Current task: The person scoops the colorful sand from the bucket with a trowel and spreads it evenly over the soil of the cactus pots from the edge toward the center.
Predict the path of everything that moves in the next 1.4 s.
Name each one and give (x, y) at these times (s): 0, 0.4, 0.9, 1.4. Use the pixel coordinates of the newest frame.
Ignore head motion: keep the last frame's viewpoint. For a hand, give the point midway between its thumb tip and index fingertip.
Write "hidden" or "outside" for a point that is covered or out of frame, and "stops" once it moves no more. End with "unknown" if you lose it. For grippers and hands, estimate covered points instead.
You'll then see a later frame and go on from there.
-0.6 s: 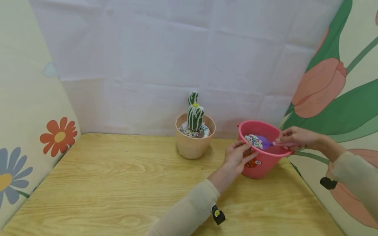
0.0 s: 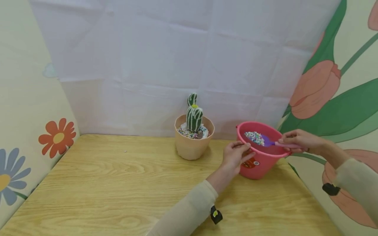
left hand: (234, 142) (233, 143) (227, 145) (197, 122)

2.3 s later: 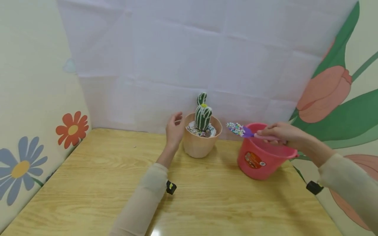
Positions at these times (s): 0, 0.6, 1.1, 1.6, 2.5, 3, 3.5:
purple trowel with pink handle: (249, 133) (234, 131) (230, 130) (229, 129) (230, 123) (226, 122) (225, 121)
right hand: (246, 137) (230, 132) (226, 131) (226, 129) (226, 127) (221, 126) (220, 124)

